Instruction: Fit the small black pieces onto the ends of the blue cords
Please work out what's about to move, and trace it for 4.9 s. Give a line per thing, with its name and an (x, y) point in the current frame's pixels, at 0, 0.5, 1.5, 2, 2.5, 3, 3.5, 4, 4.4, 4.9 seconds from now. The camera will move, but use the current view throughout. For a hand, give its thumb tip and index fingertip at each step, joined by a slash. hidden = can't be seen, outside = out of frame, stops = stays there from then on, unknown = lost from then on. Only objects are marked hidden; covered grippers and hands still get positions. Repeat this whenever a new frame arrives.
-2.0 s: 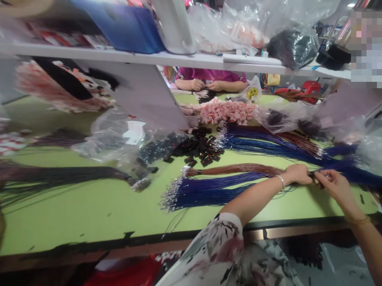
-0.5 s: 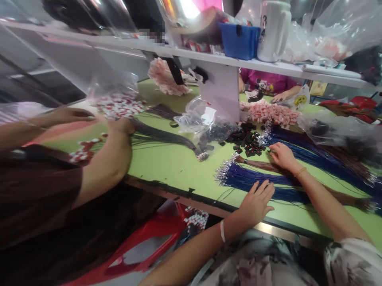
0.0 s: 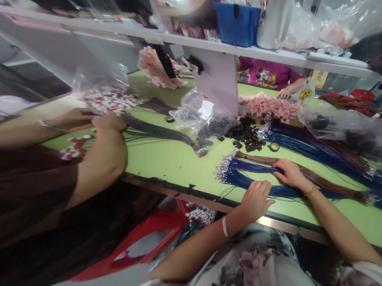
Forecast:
brown cord bundle: (304, 172) (288, 166) (294, 166) (288, 164) (275, 162) (275, 162) (275, 162) (275, 162) (275, 162) (303, 169)
royal blue cord bundle: (284, 174) (280, 170) (288, 173) (269, 172) stops
dark teal-blue cord bundle: (284, 192) (271, 191) stops
clear plastic bag of parts: (200, 114) (200, 114) (203, 114) (198, 113) (198, 126) (209, 125) (208, 126) (206, 128) (202, 121) (200, 118)
small thread snips: hidden hidden hidden hidden hidden (182, 121) (179, 122) (163, 88) (241, 112) (250, 153)
left hand: (275, 202)/(273, 186) (257, 196)/(248, 186) (216, 126)/(213, 117) (191, 118)/(188, 117) (206, 140)/(207, 144) (225, 151)/(222, 143) unknown
right hand: (275, 173)/(274, 169) (253, 164)/(255, 160) (260, 160)/(261, 160) (260, 161)/(261, 161) (242, 123)/(241, 124) (222, 104)/(220, 103) (184, 127)/(186, 124) (168, 95)/(170, 94) (246, 116)/(246, 119) (255, 154)/(253, 156)

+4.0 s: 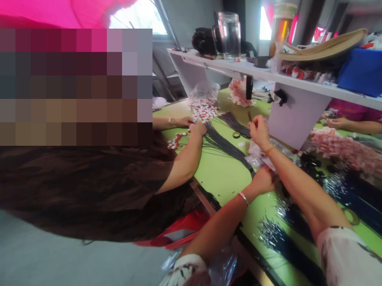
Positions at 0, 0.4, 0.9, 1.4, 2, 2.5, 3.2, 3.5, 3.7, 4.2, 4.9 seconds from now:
brown cord bundle: (356, 249) (356, 249) outside outside outside outside (353, 243) outside outside outside outside
clear plastic bag of parts: (269, 159) (268, 152) (271, 151) stops
small thread snips: (250, 118) (330, 168) (316, 214) (310, 210) (311, 209) hidden hidden hidden hidden hidden hidden
left hand: (279, 181)/(278, 177) (278, 169)/(272, 165) (312, 235)/(311, 229) (300, 218)/(309, 210) (301, 217)/(305, 215) (309, 216)/(303, 208) (305, 211)/(305, 205) (303, 208)/(305, 206) (305, 210)/(306, 208) (308, 215)/(310, 205) (331, 208)/(334, 199)
right hand: (251, 124)/(251, 122) (340, 178)/(333, 178) (324, 220)/(319, 218) (317, 218)/(315, 217) (319, 216)/(317, 215) (363, 212)/(356, 211) (309, 167)/(308, 161) (314, 208)/(312, 207) (314, 214)/(317, 212) (321, 208)/(319, 205) (338, 210)/(331, 207)

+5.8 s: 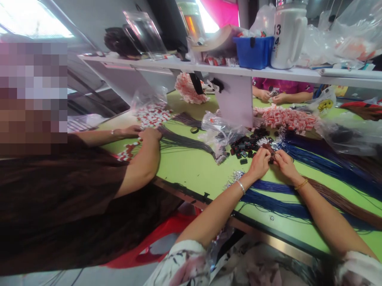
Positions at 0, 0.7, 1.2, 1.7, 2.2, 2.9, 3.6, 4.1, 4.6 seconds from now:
brown cord bundle: (322, 188) (316, 185) (311, 178) (309, 178) (309, 178) (316, 179) (323, 184) (318, 184) (319, 187)
small black tape roll: (289, 159) (289, 159) (289, 159) (289, 159) (289, 159) (289, 159) hidden hidden (281, 155)
scrap of black tape: (272, 158) (234, 150) (220, 164) (214, 164) stops
left hand: (268, 156)/(270, 159) (235, 151)/(233, 154) (222, 164)/(217, 164) (210, 161)/(209, 162) (255, 210)/(258, 193) (259, 194)/(257, 172) (267, 170)/(269, 164) (263, 170)/(266, 170) (272, 165)/(273, 165)
right hand: (275, 155)/(275, 159) (265, 166)/(266, 168) (267, 167)/(266, 158) (271, 182)/(271, 178) (273, 179)/(272, 176) (269, 163)/(273, 166) (279, 157)/(281, 159) (259, 152)/(260, 152) (283, 159)/(283, 160)

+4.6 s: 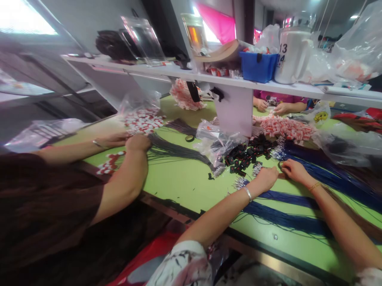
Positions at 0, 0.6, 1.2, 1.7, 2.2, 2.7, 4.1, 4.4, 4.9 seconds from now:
brown cord bundle: (322, 200) (328, 197) (328, 193) (324, 193) (327, 197) (321, 192) (307, 190) stops
small black rectangular piece: hidden hidden hidden hidden hidden hidden (230, 178) (224, 180) (230, 196)
left hand: (273, 177)/(274, 176) (266, 180)/(259, 168) (254, 171)/(251, 168) (264, 198)/(267, 192) (274, 179)/(274, 170) (266, 192)/(266, 182) (233, 183)/(232, 176) (229, 183)/(228, 174) (229, 196)/(231, 187)
right hand: (283, 170)/(283, 170) (283, 180)/(283, 176) (286, 171)/(286, 169) (282, 168)/(281, 169) (281, 174)/(282, 175) (278, 181)/(277, 176) (257, 201)/(259, 204) (258, 197)/(259, 200) (243, 198)/(246, 200)

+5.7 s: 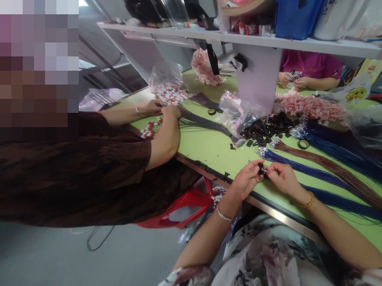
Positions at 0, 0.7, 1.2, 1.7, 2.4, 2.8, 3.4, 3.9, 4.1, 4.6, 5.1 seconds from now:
small black rectangular piece: (261, 168) (262, 170) (266, 168) (267, 166) (266, 167) (267, 168) (268, 170) (270, 169) (274, 167) stops
single blue cord with clasp: (286, 185) (287, 188) (290, 187) (291, 187) (289, 189) (288, 190) (286, 198) (286, 198) (287, 197) (288, 194) (287, 197)
left hand: (260, 168)/(263, 162) (264, 170)/(262, 166) (268, 166)/(266, 165) (268, 165)/(267, 163) (267, 166)/(267, 163) (267, 167)/(267, 163) (271, 170)/(268, 167) (273, 169)/(270, 167) (277, 166)/(274, 163) stops
right hand: (269, 172)/(272, 179) (268, 175)/(268, 181) (281, 155)/(282, 157) (282, 154)/(282, 156) (275, 169)/(277, 172) (275, 172)/(277, 175) (273, 172)/(276, 176) (277, 163)/(276, 168) (278, 151)/(277, 152) (282, 160)/(282, 162) (283, 167)/(284, 172)

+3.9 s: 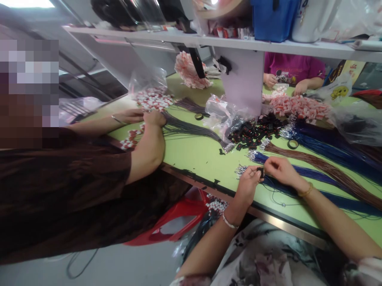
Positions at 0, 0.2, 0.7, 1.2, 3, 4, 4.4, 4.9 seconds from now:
small black rectangular piece: hidden hidden hidden hidden hidden (242, 160) (246, 165) (250, 168)
single blue cord with clasp: (277, 201) (278, 200) (279, 196) (278, 200) (286, 214) stops
left hand: (263, 172)/(261, 170) (266, 169)/(265, 166) (264, 167)/(263, 164) (265, 169)/(264, 165) (267, 173)/(268, 168) (243, 160)/(241, 155) (246, 166)/(246, 160) (249, 169)/(250, 163)
right hand: (267, 166)/(267, 170) (269, 153)/(268, 153) (272, 162)/(272, 164) (274, 169)/(275, 173) (264, 177)/(265, 175) (256, 165)/(257, 167) (253, 167)/(255, 171) (258, 170)/(260, 175)

